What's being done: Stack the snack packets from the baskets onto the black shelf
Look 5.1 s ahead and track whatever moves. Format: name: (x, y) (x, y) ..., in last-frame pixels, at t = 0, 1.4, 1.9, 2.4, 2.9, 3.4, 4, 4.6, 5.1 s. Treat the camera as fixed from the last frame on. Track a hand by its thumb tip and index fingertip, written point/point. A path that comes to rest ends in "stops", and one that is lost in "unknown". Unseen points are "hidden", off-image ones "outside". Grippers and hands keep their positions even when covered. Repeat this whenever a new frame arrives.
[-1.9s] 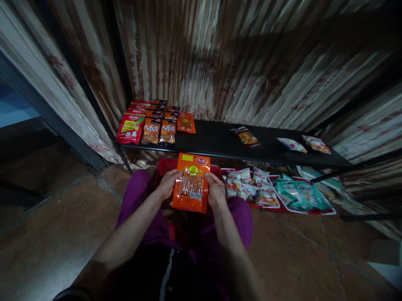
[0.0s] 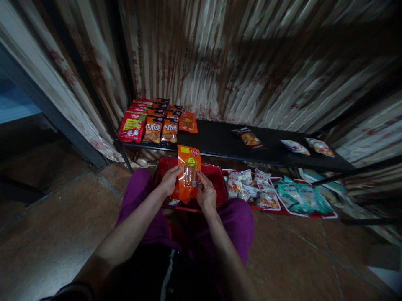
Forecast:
orange spicy-stick snack packet: (189, 173) (196, 175) (193, 175) (195, 173) (198, 173) (195, 172) (198, 145) (196, 121) (193, 116)
left hand: (185, 167)/(185, 167) (188, 179)/(187, 176) (185, 177)/(184, 176) (188, 175)/(186, 174) (190, 174)/(187, 174) (189, 169)/(188, 171) (190, 150)/(191, 148) (188, 132)/(190, 126) (188, 128)/(189, 123)
right hand: (201, 184)/(196, 172) (203, 181)/(202, 180) (198, 183)/(199, 180) (200, 185)/(201, 180) (201, 186)/(202, 181) (204, 181)/(202, 178) (204, 153)/(203, 154) (202, 128)/(202, 129) (198, 122)/(198, 122)

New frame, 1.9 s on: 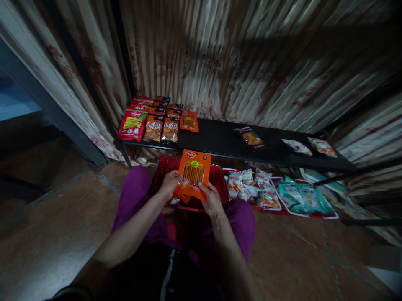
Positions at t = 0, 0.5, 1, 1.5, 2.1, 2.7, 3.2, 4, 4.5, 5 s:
orange spicy-stick snack packet: (193, 174) (195, 172) (198, 172) (195, 173) (198, 148) (197, 124) (194, 118) (191, 121) stops
left hand: (185, 176)/(184, 175) (188, 175)/(186, 173) (190, 173)/(187, 173) (190, 168)/(188, 171) (191, 149)/(191, 147) (189, 131)/(191, 124) (189, 126)/(190, 122) (188, 131)/(187, 126) (191, 131)/(192, 128) (191, 131)/(192, 130)
right hand: (198, 183)/(199, 179) (200, 184)/(201, 180) (202, 185)/(203, 180) (204, 180)/(202, 178) (205, 152)/(203, 153) (203, 127)/(203, 128) (199, 121)/(199, 121) (197, 125)/(200, 122) (194, 128)/(192, 123) (192, 130)/(192, 123)

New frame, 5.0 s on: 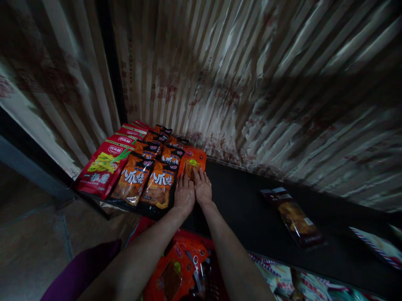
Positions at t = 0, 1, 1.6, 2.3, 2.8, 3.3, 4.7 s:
orange spicy-stick snack packet: (170, 276) (170, 276) (170, 276) hidden hidden (166, 273) (181, 286)
left hand: (190, 186)/(193, 182) (190, 191)/(191, 182) (178, 269)/(190, 255) unknown
right hand: (193, 181)/(195, 169) (199, 194)/(195, 184) (187, 274)/(180, 254) unknown

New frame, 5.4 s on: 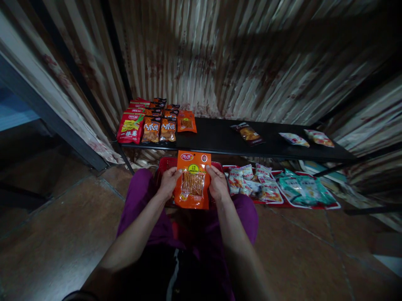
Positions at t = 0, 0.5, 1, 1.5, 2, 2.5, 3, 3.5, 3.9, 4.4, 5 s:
orange spicy-stick snack packet: (193, 180) (194, 179) (195, 176) (192, 165) (194, 163) (193, 162) (196, 163) (196, 164) (195, 162) (190, 160) (190, 178)
left hand: (184, 171)/(183, 173) (185, 169)/(185, 171) (186, 171)/(187, 170) (185, 161)/(185, 160) (189, 178)/(189, 164) (187, 179)/(189, 163) (190, 180)/(191, 163) (191, 181)/(192, 164) (192, 174)/(182, 155) (182, 164)/(190, 163) (186, 173)/(189, 174)
right hand: (206, 166)/(205, 165) (205, 170)/(206, 167) (205, 167)/(207, 165) (202, 176)/(203, 172) (203, 172)/(204, 167) (203, 175)/(205, 166) (205, 173)/(206, 169) (204, 173)/(205, 170) (202, 171)/(202, 165) (185, 178)/(183, 169) (205, 154)/(206, 155)

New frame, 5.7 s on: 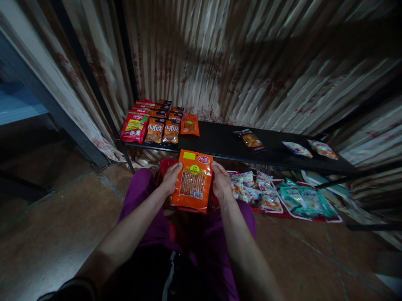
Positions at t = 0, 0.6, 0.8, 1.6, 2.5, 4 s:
orange spicy-stick snack packet: (192, 181) (190, 168) (193, 167) (197, 167) (199, 164) (198, 175)
left hand: (185, 163)/(187, 164) (179, 151)/(180, 153) (184, 153)/(186, 152) (189, 184)/(193, 163) (192, 191)/(199, 170) (187, 177)/(188, 173)
right hand: (211, 164)/(211, 163) (198, 192)/(198, 188) (201, 190)/(201, 185) (205, 184)/(215, 171) (194, 176)/(199, 166) (204, 182)/(199, 176)

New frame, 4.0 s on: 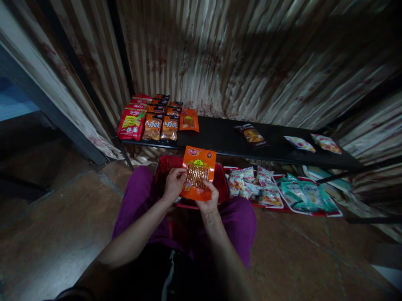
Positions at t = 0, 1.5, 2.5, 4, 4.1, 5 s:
orange spicy-stick snack packet: (197, 173) (194, 150) (193, 136) (193, 123) stops
left hand: (185, 174)/(187, 171) (184, 153)/(185, 153) (183, 139)/(185, 141) (189, 130)/(185, 122) stops
right hand: (203, 180)/(198, 174) (198, 154)/(200, 151) (199, 140)/(201, 140) (198, 128)/(199, 126) stops

